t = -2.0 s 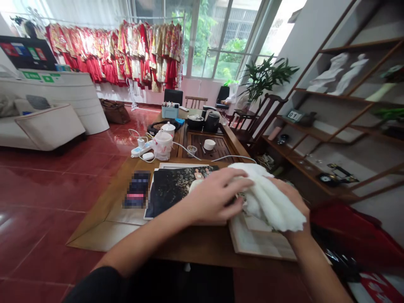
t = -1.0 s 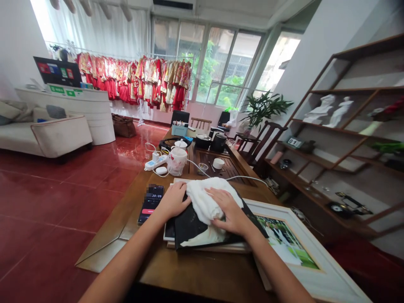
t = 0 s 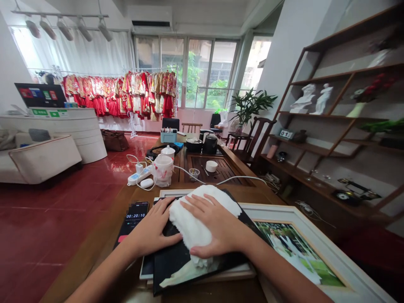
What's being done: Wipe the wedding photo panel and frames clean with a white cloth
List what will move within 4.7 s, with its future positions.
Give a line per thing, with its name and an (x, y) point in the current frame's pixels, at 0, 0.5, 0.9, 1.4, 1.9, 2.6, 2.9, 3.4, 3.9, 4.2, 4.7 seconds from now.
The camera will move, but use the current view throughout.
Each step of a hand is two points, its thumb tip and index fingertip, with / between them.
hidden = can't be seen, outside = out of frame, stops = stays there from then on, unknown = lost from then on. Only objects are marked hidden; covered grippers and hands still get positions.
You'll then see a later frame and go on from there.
white cloth: (202, 219) (203, 211) (200, 208) (200, 207) (210, 200) (207, 205) (207, 206) (207, 205) (199, 211) (199, 212) (202, 207)
black wedding photo panel: (205, 241) (206, 233) (198, 227) stops
left hand: (179, 236)/(182, 207) (182, 226)/(187, 201) (178, 225)/(180, 200) (178, 225)/(178, 199) (179, 224)/(179, 199) (179, 226)/(179, 200) (177, 227)/(180, 201) stops
right hand: (192, 258)/(181, 204) (194, 242)/(184, 199) (193, 231)/(184, 196) (196, 228)/(184, 199) (199, 211)/(197, 188) (201, 216)/(193, 193) (202, 221)/(192, 196) (204, 218)/(192, 195) (195, 235)/(184, 200) (196, 231)/(184, 201) (198, 225)/(187, 196)

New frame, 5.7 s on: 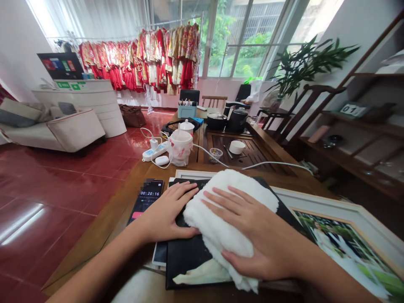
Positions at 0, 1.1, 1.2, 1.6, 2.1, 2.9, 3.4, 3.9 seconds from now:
white cloth: (230, 221) (259, 199) (259, 199) (242, 219) (252, 206) (253, 211) stops
right hand: (228, 251)/(204, 202) (240, 209)/(235, 178) (240, 209)/(235, 179) (247, 249)/(217, 209) (241, 219)/(226, 185) (239, 224)/(224, 188) (241, 226)/(226, 190) (240, 222)/(226, 188)

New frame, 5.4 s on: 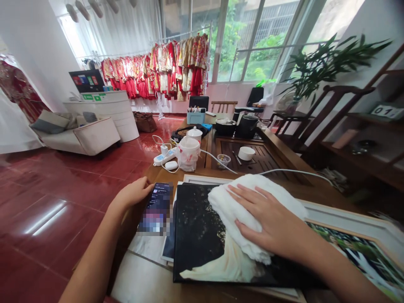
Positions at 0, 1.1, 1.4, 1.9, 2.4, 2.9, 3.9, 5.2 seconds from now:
white cloth: (254, 213) (242, 218) (230, 224) (237, 219) (250, 207) (229, 226) (253, 206) (246, 213)
left hand: (155, 185)/(151, 189) (189, 216)/(201, 203) (189, 215)/(200, 202) (186, 214)/(198, 203) (189, 214)/(201, 203) (188, 214)/(200, 202) (190, 235)/(208, 232) (190, 235)/(203, 211)
right hand: (239, 222)/(226, 192) (233, 230)/(217, 197) (232, 246)/(206, 210) (233, 234)/(212, 204) (239, 219)/(227, 188) (227, 252)/(206, 207) (238, 216)/(230, 185) (239, 226)/(223, 193)

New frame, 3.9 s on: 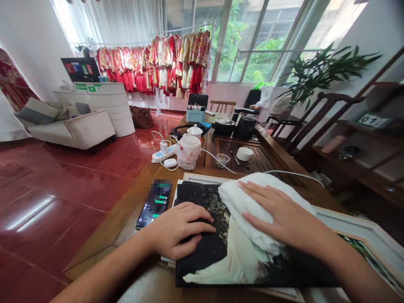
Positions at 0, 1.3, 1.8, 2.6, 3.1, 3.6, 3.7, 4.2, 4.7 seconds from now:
white cloth: (263, 209) (258, 216) (251, 234) (248, 233) (264, 215) (256, 226) (262, 218) (260, 227) (263, 229)
black wedding photo panel: (244, 235) (245, 236) (244, 237) (243, 236) (247, 238) (248, 239) (248, 240) (250, 241) (254, 242)
left hand: (201, 239)/(220, 236) (200, 239)/(213, 213) (201, 239)/(213, 213) (203, 235)/(212, 211) (205, 238)/(214, 212) (205, 239)/(216, 213) (206, 239)/(216, 214) (204, 226)/(216, 208) (158, 187)/(162, 186)
right hand: (247, 218)/(238, 186) (250, 229)/(233, 195) (250, 260)/(224, 218) (243, 263)/(217, 220) (252, 227)/(237, 194) (248, 243)/(228, 206) (250, 229)/(234, 195) (254, 250)/(231, 212) (256, 252)/(233, 212)

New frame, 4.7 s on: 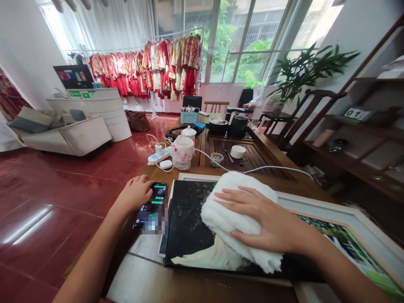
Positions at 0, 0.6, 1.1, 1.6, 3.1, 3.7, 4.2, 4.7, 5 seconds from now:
white cloth: (241, 216) (243, 208) (239, 207) (232, 215) (236, 215) (228, 220) (237, 209) (236, 209) (231, 213)
black wedding photo panel: (234, 228) (228, 227) (225, 225) stops
left hand: (151, 186)/(155, 186) (190, 229)/(205, 219) (187, 228)/(200, 220) (188, 225)/(197, 220) (190, 226)/(201, 216) (189, 218)/(196, 195) stops
right hand: (235, 237)/(216, 204) (237, 221)/(220, 192) (233, 220)/(217, 193) (227, 238)/(209, 199) (232, 233)/(213, 200) (225, 248)/(203, 206) (229, 224)/(214, 191) (228, 222)/(214, 191) (225, 231)/(208, 196)

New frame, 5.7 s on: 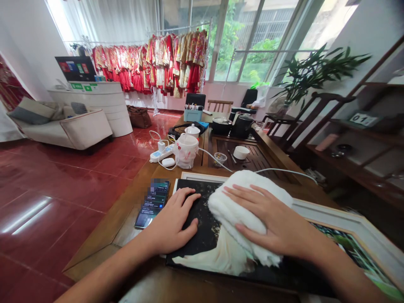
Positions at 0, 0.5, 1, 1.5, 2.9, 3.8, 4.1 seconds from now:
white cloth: (249, 214) (251, 211) (244, 224) (243, 225) (254, 213) (248, 220) (254, 214)
right hand: (239, 227)/(224, 194) (240, 222)/(226, 190) (239, 247)/(217, 208) (236, 247)/(216, 207) (247, 231)/(231, 192) (246, 267)/(220, 205) (248, 238)/(232, 195)

